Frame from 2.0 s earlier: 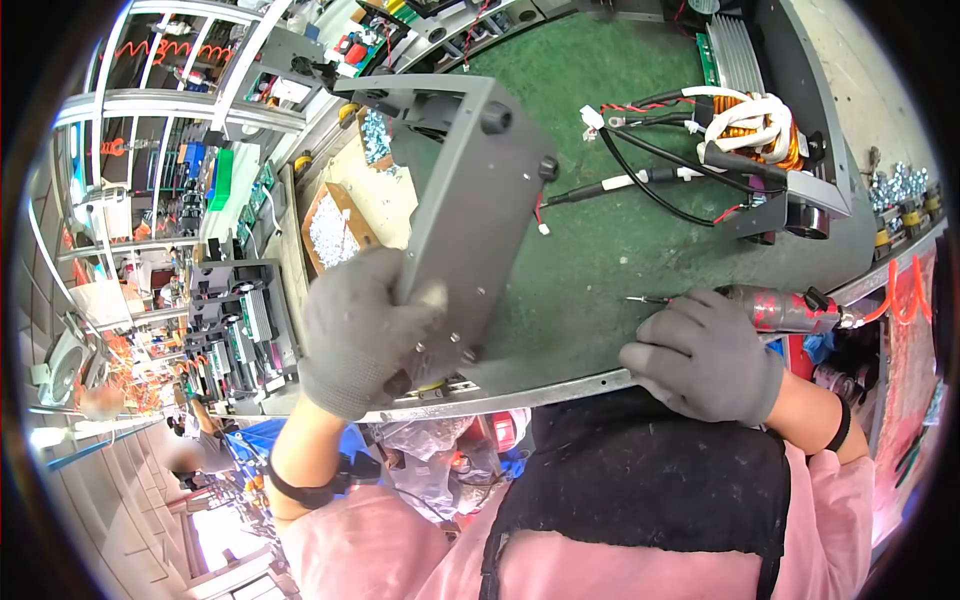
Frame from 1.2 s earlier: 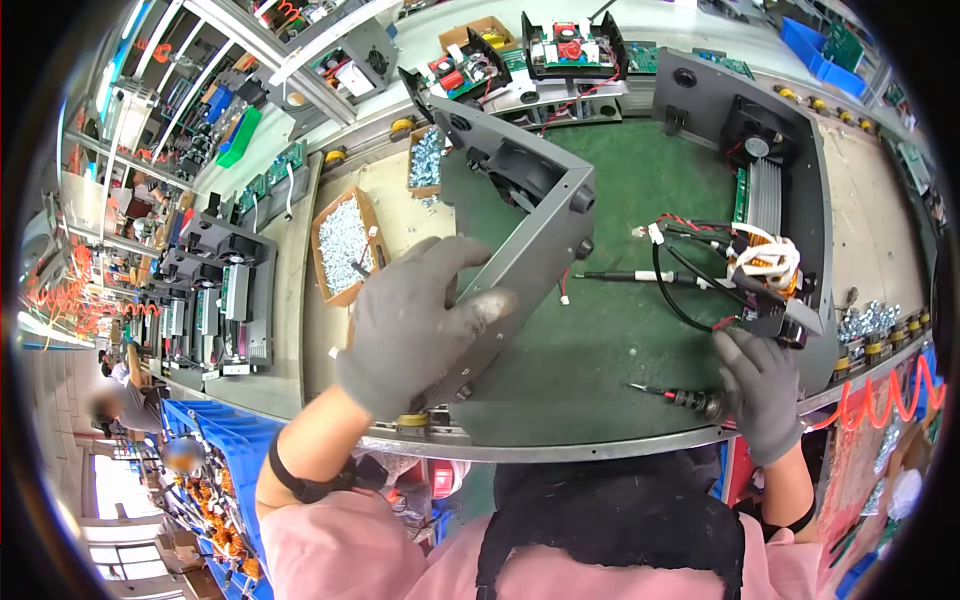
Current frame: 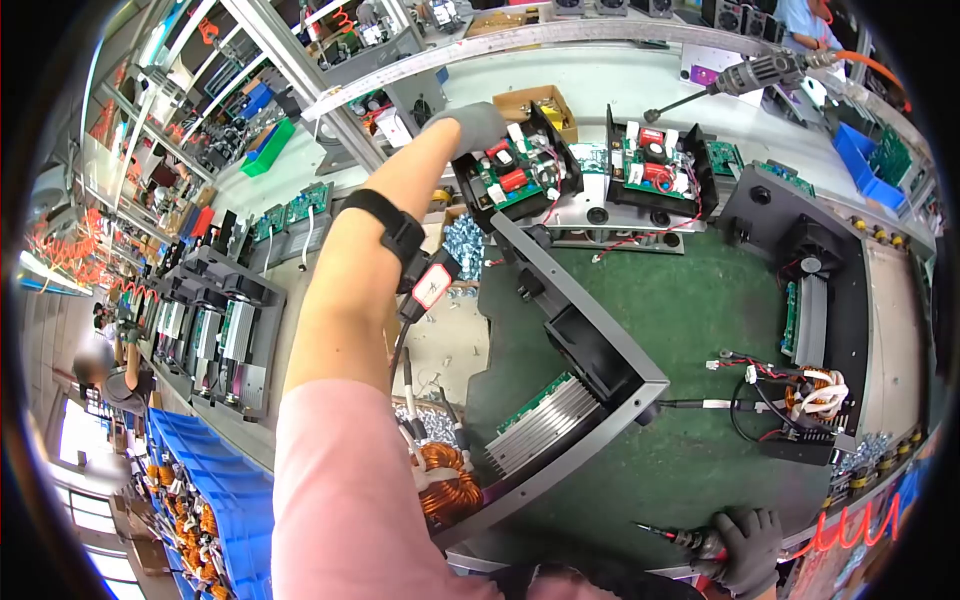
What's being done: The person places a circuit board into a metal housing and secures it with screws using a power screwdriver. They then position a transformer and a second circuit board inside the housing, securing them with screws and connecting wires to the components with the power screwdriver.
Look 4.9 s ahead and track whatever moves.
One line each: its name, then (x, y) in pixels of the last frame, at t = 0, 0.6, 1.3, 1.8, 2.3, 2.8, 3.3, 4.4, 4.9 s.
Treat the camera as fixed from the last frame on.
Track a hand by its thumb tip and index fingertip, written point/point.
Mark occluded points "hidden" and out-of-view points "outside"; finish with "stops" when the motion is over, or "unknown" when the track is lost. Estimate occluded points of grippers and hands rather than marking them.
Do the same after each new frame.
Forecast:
circuit board with red capacitors in black bracket: (514, 168) (641, 229) outside (454, 369) (510, 393) (517, 394) (543, 405) (554, 445) (554, 445)
red and black power screwdriver: (708, 544) outside (702, 569) (701, 555) (708, 536) (685, 508) (679, 503) (665, 521) (659, 528)
left hand: (468, 143)/(477, 137) (494, 179)/(509, 209) (687, 542)/(684, 496) (390, 280)/(424, 219) (442, 340)/(501, 313) (459, 350)/(508, 310) (477, 352)/(529, 304) (379, 279)/(409, 273) (259, 212)/(263, 204)
right hand: (711, 554)/(723, 513) (698, 562)/(739, 478) outside/(739, 520) (683, 580)/(731, 530) (702, 567)/(731, 537) (663, 569)/(699, 506) (664, 556)/(699, 502) (629, 577)/(684, 506) (610, 585)/(673, 510)

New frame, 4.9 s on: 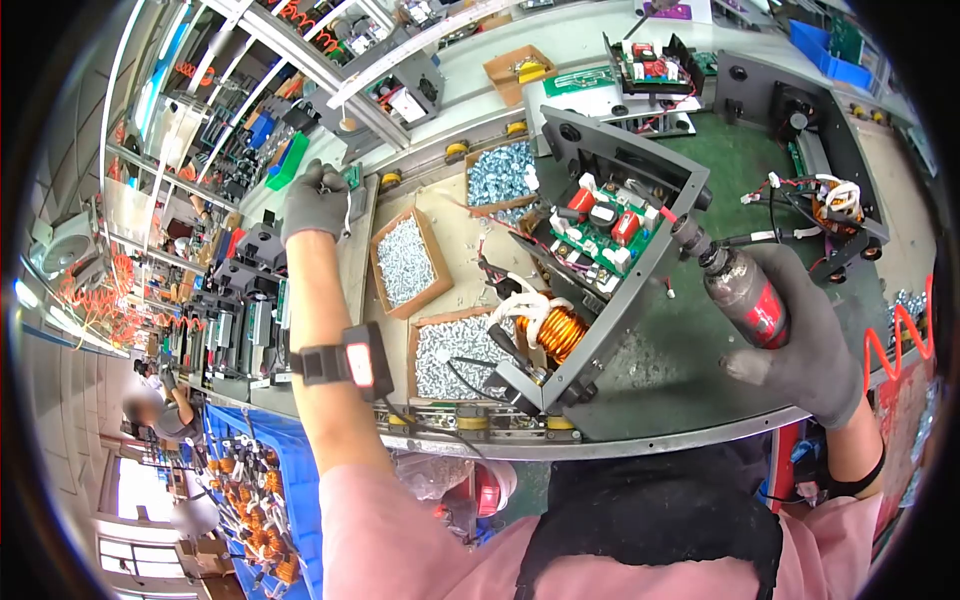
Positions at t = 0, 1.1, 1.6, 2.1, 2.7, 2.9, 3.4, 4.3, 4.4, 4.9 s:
circuit board with red capacitors in black bracket: (603, 225) (603, 225) (603, 225) (603, 225) (604, 226) (483, 233) stops
red and black power screwdriver: (742, 294) (738, 300) (734, 303) (751, 376) (724, 386) (722, 379) (745, 373) (707, 379) (701, 380) (790, 365)
left hand: (315, 162)/(317, 158) (635, 189)/(640, 195) (632, 197)/(642, 185) (504, 173)/(518, 158) (504, 245)/(536, 222) (513, 207)/(509, 194) (698, 394)/(714, 386) (626, 304)/(644, 320) (619, 307)/(638, 324) (730, 258)/(718, 262)
right hand: (724, 366)/(745, 260) (724, 361)/(748, 267) (723, 365)/(743, 274) (735, 437)/(752, 351) (715, 435)/(734, 363) (717, 422)/(734, 358) (741, 409)/(760, 340) (703, 408)/(711, 375) (699, 408)/(708, 374) (797, 399)/(780, 351)

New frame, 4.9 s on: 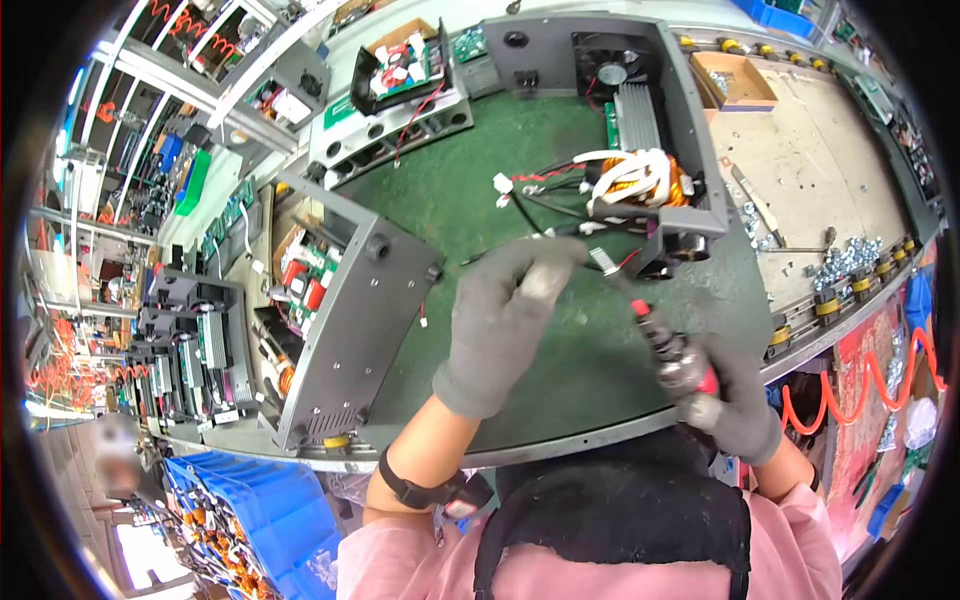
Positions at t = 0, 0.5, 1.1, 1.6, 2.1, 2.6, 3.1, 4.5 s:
gray metal housing with copper coil: (645, 135) (654, 120) (680, 243) stops
circuit board with red capacitors in black bracket: (402, 69) (402, 69) (399, 71) (494, 78) (608, 176) (620, 185) (634, 186) (724, 189)
red and black power screwdriver: (682, 367) (814, 308) (836, 265) (853, 288) (848, 319) (817, 308) (818, 283) (784, 290)
left hand: (582, 267)/(577, 264) (705, 230)/(669, 219) (396, 95)/(416, 115) (442, 52)/(437, 52) (593, 153)/(605, 142) (594, 172)/(614, 158) (621, 161)/(623, 155) (691, 147)/(688, 125)
right hand: (688, 412)/(675, 347) (832, 335)/(788, 295) (860, 278)/(821, 258) (879, 305)/(836, 266) (856, 361)/(835, 306) (813, 361)/(820, 292) (819, 320)/(827, 265) (767, 356)/(792, 251)

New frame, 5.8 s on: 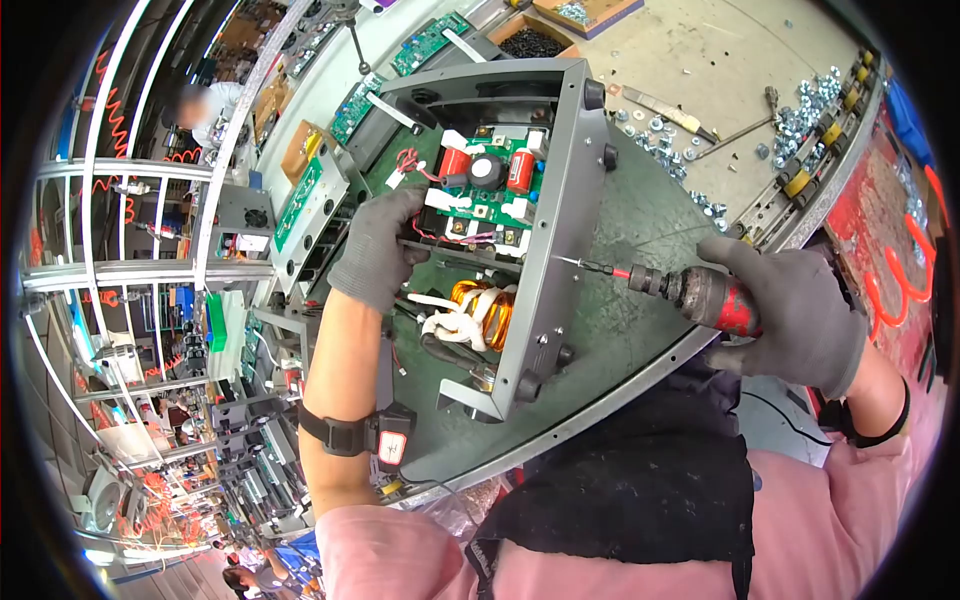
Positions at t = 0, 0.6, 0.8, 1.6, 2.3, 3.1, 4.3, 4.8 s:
gray metal housing with copper coil: (288, 352) (288, 352) (288, 352) (288, 352) (288, 352) (288, 352) (329, 381) (305, 387)
gray metal housing with copper coil: (533, 240) (533, 240) (548, 232) (534, 221) (534, 221) (534, 221) (566, 149) (573, 17)
circuit board with red capacitors in black bracket: (485, 183) (491, 183) (504, 176) (326, 379) hidden hidden (424, 164) outside
red and black power screwdriver: (713, 298) (697, 281) (734, 312) (544, 399) (629, 331) (638, 321) hidden hidden
left hand: (428, 242)/(438, 206) (437, 249)/(448, 204) (438, 220)/(449, 197) (397, 479)/(439, 464) (357, 458)/(375, 439) (302, 424)/(297, 415) (409, 452)/(382, 430) (390, 469)/(376, 453)
right hand: (728, 350)/(716, 255) (721, 320)/(704, 235) (747, 360)/(741, 282) (549, 418)/(529, 370) (623, 343)/(619, 297) (624, 342)/(643, 280) (661, 268)/(667, 197) (619, 135)/(643, 116)

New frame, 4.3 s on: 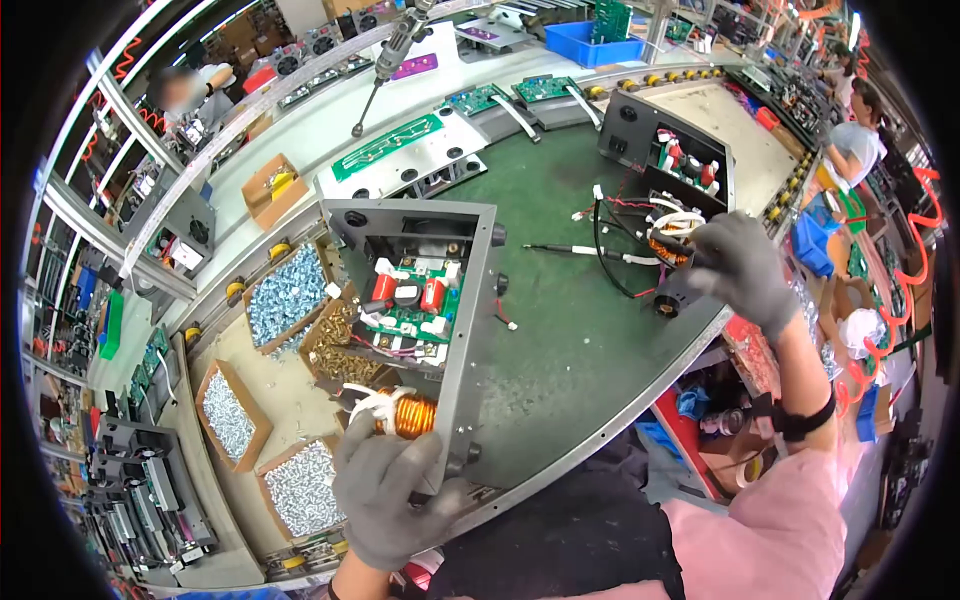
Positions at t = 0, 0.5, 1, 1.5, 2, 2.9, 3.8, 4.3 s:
gray metal housing with copper coil: (438, 337) (487, 309) (437, 331) (513, 351) (523, 310) (542, 362) (580, 364) (591, 354)
gray metal housing with copper coil: (682, 195) (699, 141) (686, 198) (686, 198) (719, 181) (673, 238) (609, 156) (609, 156)
circuit board with red capacitors in black bracket: (411, 303) (411, 303) (424, 291) (552, 372) hidden hidden hidden hidden
circuit board with red capacitors in black bracket: (687, 162) (734, 131) (681, 210) (698, 200) (715, 189) hidden hidden hidden
left hand: (448, 482)/(432, 444) (489, 471)/(438, 468) (452, 448)/(425, 458) (370, 482)/(361, 470) (283, 429)/(313, 353) (402, 362)/(381, 303) (440, 414)/(436, 381) (478, 400)/(474, 396)
right hand: (692, 283)/(699, 240) (672, 207)/(684, 200) (551, 182)/(553, 134) (695, 174)/(577, 151) (791, 218)/(706, 200) (737, 320)/(786, 284) (482, 343)/(474, 330) (500, 339)/(487, 324)

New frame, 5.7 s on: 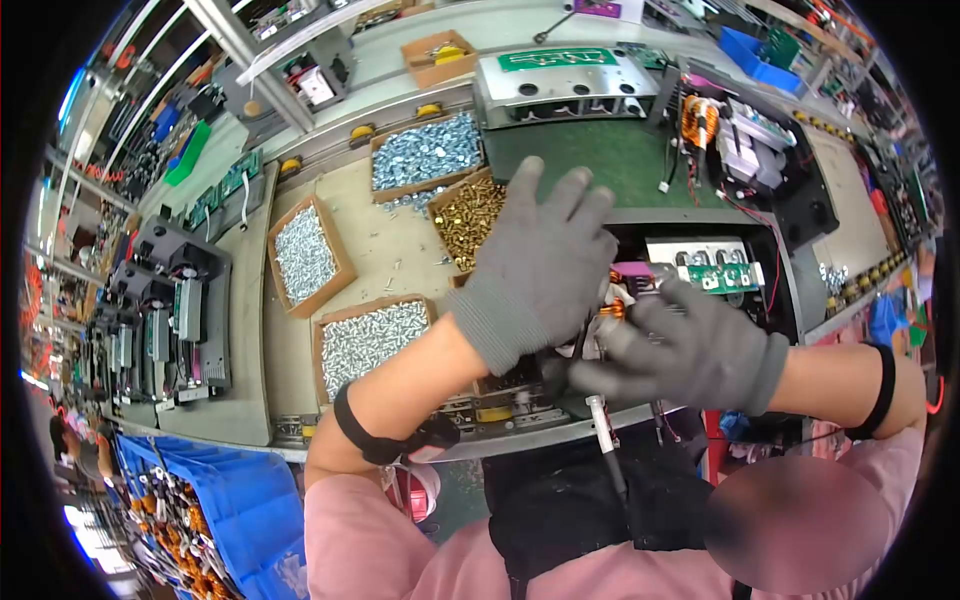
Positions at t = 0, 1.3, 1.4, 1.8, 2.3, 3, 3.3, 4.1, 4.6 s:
gray metal housing with copper coil: (690, 292) (660, 307) stops
left hand: (591, 271)/(594, 244) (559, 282)/(604, 253) (550, 184)/(589, 159) (652, 157)/(644, 150) (638, 172)/(626, 145) (638, 183)/(627, 158) (631, 182)/(621, 158) (647, 75)/(650, 67) (666, 73)/(670, 64)
right hand: (635, 367)/(582, 372) (677, 175)/(692, 84) (787, 223)/(819, 113) (557, 457)/(533, 428) (522, 524)/(494, 503) (660, 564)/(600, 551) (692, 574)/(619, 581) (792, 121)/(785, 106) (713, 88)/(713, 86)

